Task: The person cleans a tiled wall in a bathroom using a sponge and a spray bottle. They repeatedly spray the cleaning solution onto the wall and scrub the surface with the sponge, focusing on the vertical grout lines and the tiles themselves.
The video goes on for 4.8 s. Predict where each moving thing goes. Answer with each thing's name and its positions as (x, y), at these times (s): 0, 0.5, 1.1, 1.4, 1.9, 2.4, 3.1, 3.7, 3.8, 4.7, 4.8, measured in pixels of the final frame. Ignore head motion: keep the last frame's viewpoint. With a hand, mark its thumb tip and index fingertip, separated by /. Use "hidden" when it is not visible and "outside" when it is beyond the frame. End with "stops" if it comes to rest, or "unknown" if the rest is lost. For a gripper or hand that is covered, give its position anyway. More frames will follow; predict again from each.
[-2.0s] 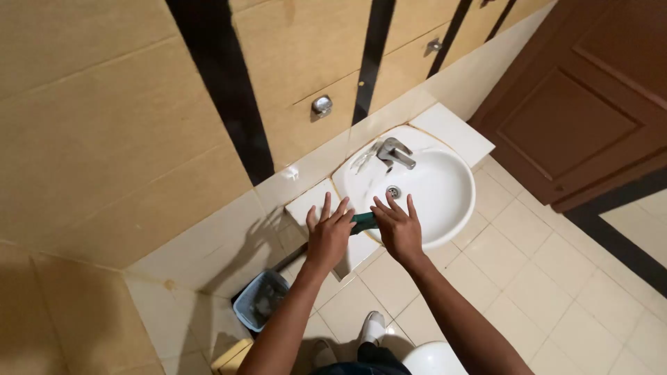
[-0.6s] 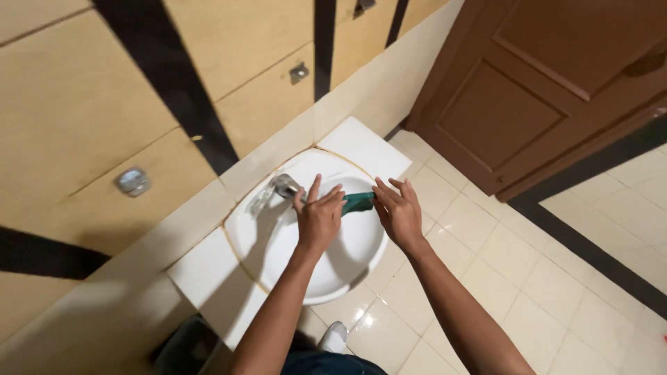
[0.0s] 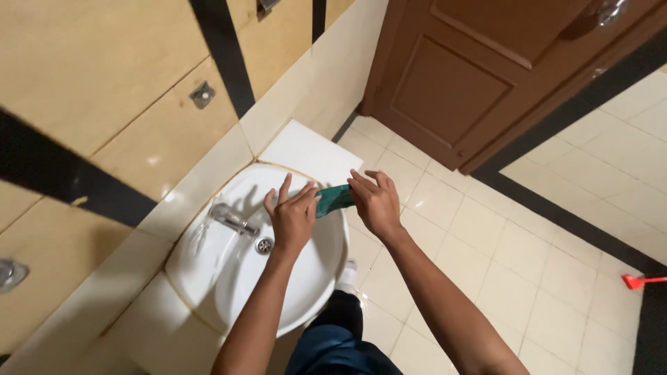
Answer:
green checked cloth: (335, 198) (343, 161) (345, 152) (337, 157) (328, 160) (316, 167) (306, 171) (308, 170) (309, 167) (333, 169) (333, 169)
left hand: (317, 199)/(316, 190) (329, 166)/(325, 160) (332, 164)/(328, 161) (321, 169)/(315, 164) (324, 180)/(304, 170) (330, 191)/(309, 184) (321, 192)/(302, 190) (327, 190)/(311, 189) (329, 189)/(312, 188) (393, 292)/(368, 310) (405, 311)/(381, 336)
right hand: (353, 192)/(349, 179) (361, 153)/(356, 143) (354, 141)/(348, 135) (344, 147)/(338, 141) (329, 149)/(321, 141) (337, 178)/(321, 162) (332, 186)/(317, 172) (335, 185)/(318, 171) (335, 184)/(317, 171) (368, 221)/(343, 219) (371, 233)/(346, 233)

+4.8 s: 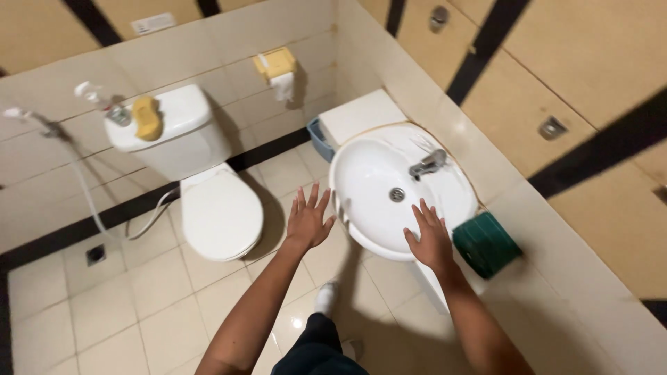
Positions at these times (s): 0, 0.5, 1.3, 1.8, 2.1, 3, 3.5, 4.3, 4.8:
clear spray bottle with white trigger: (108, 107) (108, 107) (108, 107) (108, 107) (108, 107) (108, 107) (111, 114) (102, 111) (167, 125)
left hand: (333, 218)/(328, 189) (218, 223)/(204, 197) (101, 210)/(74, 191) (107, 174)/(77, 159) (107, 163)/(77, 149) (101, 137)/(80, 124) (106, 118)/(93, 105) (96, 105)/(90, 98) (138, 119)/(122, 106)
right hand: (406, 230)/(413, 205) (303, 205)/(304, 178) (175, 179)/(166, 151) (163, 143)/(151, 116) (158, 129)/(148, 105) (134, 122)/(127, 98) (115, 126)/(113, 100) (106, 121)/(108, 91) (159, 131)/(171, 109)

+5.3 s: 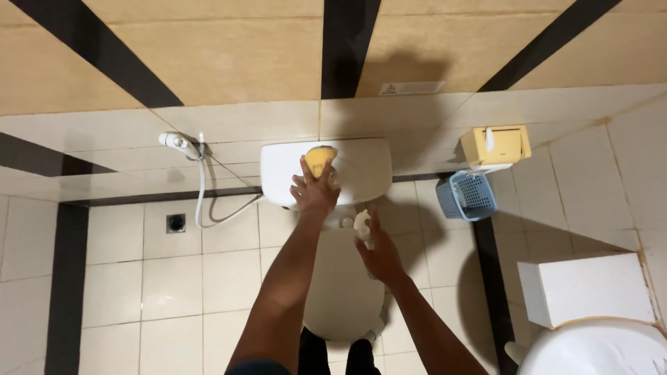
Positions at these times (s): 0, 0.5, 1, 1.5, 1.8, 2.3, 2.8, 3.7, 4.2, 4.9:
yellow sponge: (320, 164) (323, 169) (363, 220) (397, 254) (388, 264) (386, 274) (449, 245) (549, 182) (547, 98) (562, 69)
clear spray bottle with white trigger: (365, 229) (365, 226) (410, 254) (439, 280) (434, 296) (424, 304) (489, 271) (608, 203) outside outside
left hand: (340, 190)/(329, 159) (333, 191)/(327, 156) (377, 250)/(344, 205) (427, 292)/(369, 248) (427, 292)/(361, 254) (414, 299)/(360, 258) (486, 270)/(428, 225) (606, 211)/(541, 153) (596, 115)/(543, 63) (606, 89)/(558, 38)
right hand: (356, 238)/(374, 206) (356, 236)/(373, 201) (396, 255)/(408, 214) (421, 280)/(430, 238) (419, 297)/(420, 257) (411, 300)/(428, 265) (470, 270)/(487, 231) (574, 211)/(602, 165) (623, 102)/(666, 50) (649, 54)/outside

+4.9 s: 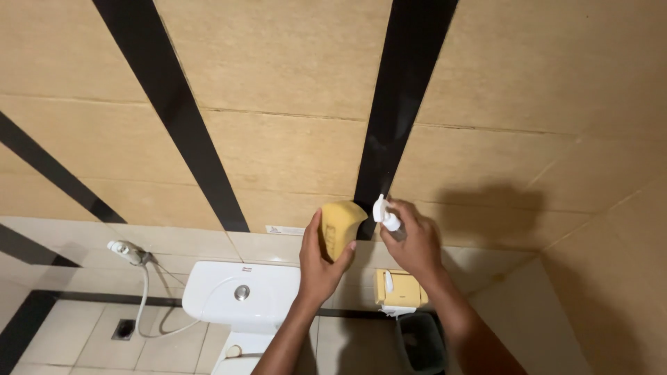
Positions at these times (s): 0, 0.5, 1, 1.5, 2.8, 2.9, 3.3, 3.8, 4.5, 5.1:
yellow sponge: (340, 227) (373, 218) (399, 98) (373, 201) (455, 139) (440, 172) (431, 195) (434, 188) (500, 111) (505, 117)
clear spray bottle with white trigger: (392, 224) (428, 214) (445, 214) (439, 214) (497, 219) (497, 219) (494, 214) (494, 204) (498, 213) (520, 206)
left hand: (353, 244)/(319, 208) (369, 228)/(396, 212) (415, 113)/(438, 84) (360, 216)/(394, 205) (439, 156)/(470, 127) (424, 185)/(454, 164) (415, 206)/(442, 189) (422, 201)/(449, 182) (480, 121)/(523, 96) (479, 131)/(525, 107)
right hand: (383, 225)/(391, 200) (413, 213)/(427, 187) (426, 212)/(443, 182) (424, 216)/(439, 184) (478, 209)/(502, 183) (477, 210)/(502, 184) (473, 209)/(496, 179) (474, 200)/(494, 179) (479, 201)/(505, 176) (499, 194)/(524, 167)

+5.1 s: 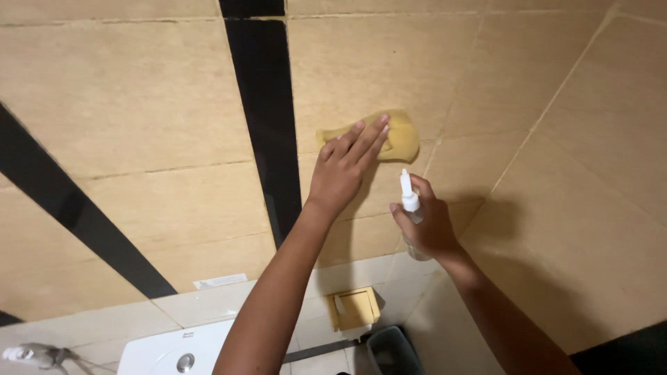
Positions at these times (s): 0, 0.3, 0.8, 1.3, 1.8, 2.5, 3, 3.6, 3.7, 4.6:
yellow sponge: (373, 139) (385, 175) (397, 193) (446, 128) (450, 140) (455, 156) (462, 131) (472, 151) (458, 180) (482, 123)
clear spray bottle with white trigger: (413, 213) (438, 207) (463, 222) (483, 217) (482, 219) (483, 222) (492, 220) (500, 222) (500, 221) (494, 214)
left hand: (358, 154)/(384, 128) (371, 193)/(392, 166) (379, 211)/(404, 184) (423, 142)/(458, 108) (431, 155)/(461, 128) (435, 171)/(471, 144) (441, 144)/(470, 116) (448, 171)/(484, 142) (440, 198)/(471, 173) (458, 138)/(493, 107)
right hand: (394, 206)/(407, 177) (417, 199)/(430, 167) (443, 212)/(453, 196) (464, 205)/(471, 180) (466, 208)/(472, 182) (467, 210)/(475, 186) (478, 205)/(485, 188) (484, 206)/(497, 182) (486, 205)/(498, 182) (479, 198)/(489, 178)

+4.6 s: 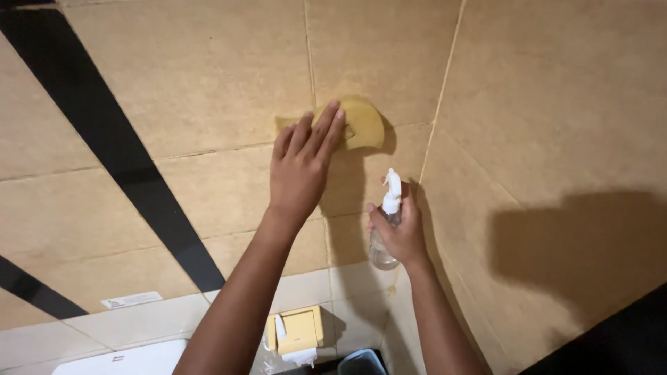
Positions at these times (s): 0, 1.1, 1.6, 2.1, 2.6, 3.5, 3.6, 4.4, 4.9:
yellow sponge: (335, 126) (344, 123) (341, 158) (341, 160) (346, 158) (342, 161) (338, 162) (340, 182) (326, 178)
clear spray bottle with white trigger: (388, 222) (383, 229) (363, 205) (353, 192) (348, 190) (293, 256) (292, 259) (276, 281) (269, 279)
left hand: (316, 144)/(339, 109) (325, 145)/(352, 107) (329, 194)/(344, 150) (359, 185)/(346, 165) (351, 178)/(346, 177) (284, 205)/(278, 206) (287, 210)/(277, 209) (272, 235)/(276, 239) (263, 234)/(263, 232)
right hand: (370, 206)/(381, 182) (365, 215)/(377, 188) (346, 194)/(360, 161) (348, 183)/(352, 159) (343, 187)/(351, 157) (342, 190)/(348, 147) (337, 187)/(343, 148) (335, 207)/(334, 173) (330, 192)/(322, 165)

